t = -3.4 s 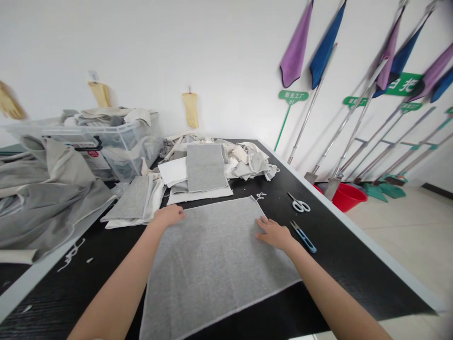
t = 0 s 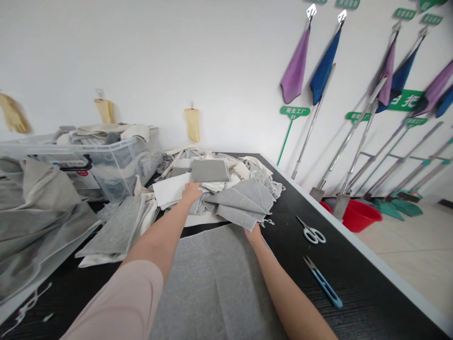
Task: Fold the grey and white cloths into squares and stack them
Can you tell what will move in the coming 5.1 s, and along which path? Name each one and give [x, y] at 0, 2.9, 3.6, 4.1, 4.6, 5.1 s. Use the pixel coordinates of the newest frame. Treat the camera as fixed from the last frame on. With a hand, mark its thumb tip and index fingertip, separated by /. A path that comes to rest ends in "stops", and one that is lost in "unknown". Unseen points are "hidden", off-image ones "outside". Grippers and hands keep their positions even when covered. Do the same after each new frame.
grey cloth with loose threads: [244, 201] hidden hidden [256, 199] stops
grey white-edged cloth: hidden [205, 227] [228, 198] [225, 209] stops
grey white-edged cloth: hidden hidden hidden [194, 204] [192, 183] [176, 179]
left hand: [200, 191]/[201, 185] [203, 153]/[201, 157] [209, 162]/[211, 163] [187, 206]/[188, 207] [185, 151]/[186, 154] [182, 120]/[189, 122]

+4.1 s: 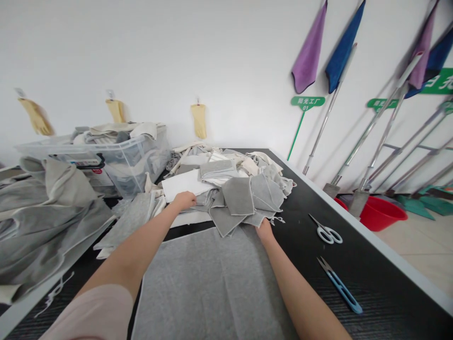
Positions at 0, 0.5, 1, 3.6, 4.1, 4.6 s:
grey white-edged cloth: [202, 201] [200, 180] [184, 176] [231, 198] stops
folded grey cloth: hidden hidden hidden [200, 124] [221, 171] [221, 171]
left hand: [195, 203]/[196, 204] [192, 148]/[193, 151] [187, 115]/[194, 117] [177, 105]/[183, 98] unknown

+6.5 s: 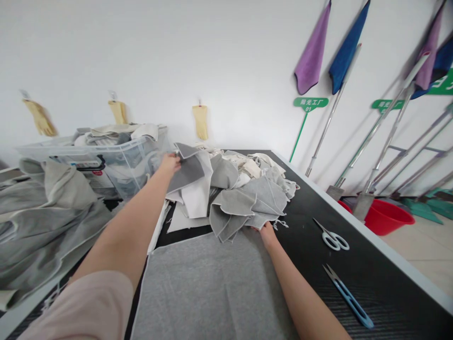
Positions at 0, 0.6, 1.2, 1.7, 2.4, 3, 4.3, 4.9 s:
large grey hemmed cloth: [214, 290] [214, 290] [215, 330] outside outside outside outside hidden
grey cloth with loose threads: [269, 200] [267, 198] [267, 198] [267, 198] [266, 198] [273, 210] stops
grey white-edged cloth: [235, 203] [226, 206] [235, 214] [235, 214] [238, 207] [236, 214] stops
grey and white cloth bunch: [193, 178] [186, 189] stops
left hand: [182, 161]/[181, 159] [196, 204]/[198, 200] [205, 243]/[205, 231] [209, 258]/[212, 253] [255, 228]/[249, 216] [245, 249]/[246, 235] [256, 228]/[260, 224] [97, 70]/[109, 84]
right hand: [252, 221]/[248, 218] [228, 228]/[223, 212] [230, 250]/[230, 229] outside/[236, 303] unknown

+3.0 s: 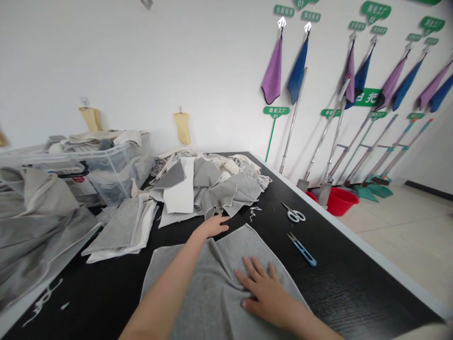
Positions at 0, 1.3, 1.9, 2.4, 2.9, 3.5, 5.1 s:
large grey hemmed cloth: [219, 291] [220, 283] hidden [171, 219] [171, 110] [211, 253] [212, 315]
left hand: [228, 227]/[229, 219] [233, 205]/[236, 203] [141, 105]/[142, 110] [85, 93]/[107, 104] [48, 66]/[44, 61] [164, 302]/[165, 305] unknown
right hand: [246, 305]/[236, 272] [275, 262]/[276, 256] [293, 176]/[292, 181] [290, 131]/[286, 140] [256, 156]/[255, 162] [264, 273]/[260, 278] [297, 319]/[293, 328]

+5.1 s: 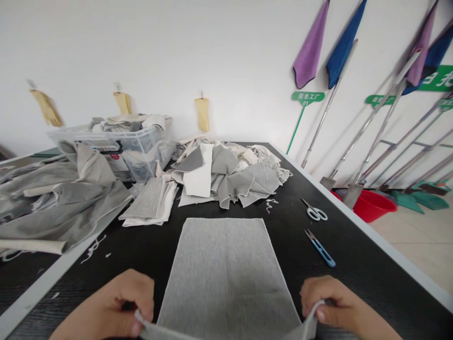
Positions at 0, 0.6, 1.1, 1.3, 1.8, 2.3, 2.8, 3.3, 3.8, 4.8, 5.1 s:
large grey hemmed cloth: [226, 288] [225, 259] [225, 257] [225, 259] [225, 258] [223, 256] stops
right hand: [314, 311]/[307, 318] [262, 225]/[264, 231] [262, 221]/[263, 225] [261, 221]/[263, 225] [263, 223]/[264, 225] [261, 222]/[261, 219] [263, 220]/[261, 217] [264, 221]/[262, 221] [263, 221]/[262, 221] [261, 217]/[260, 216] [260, 218]/[260, 215]

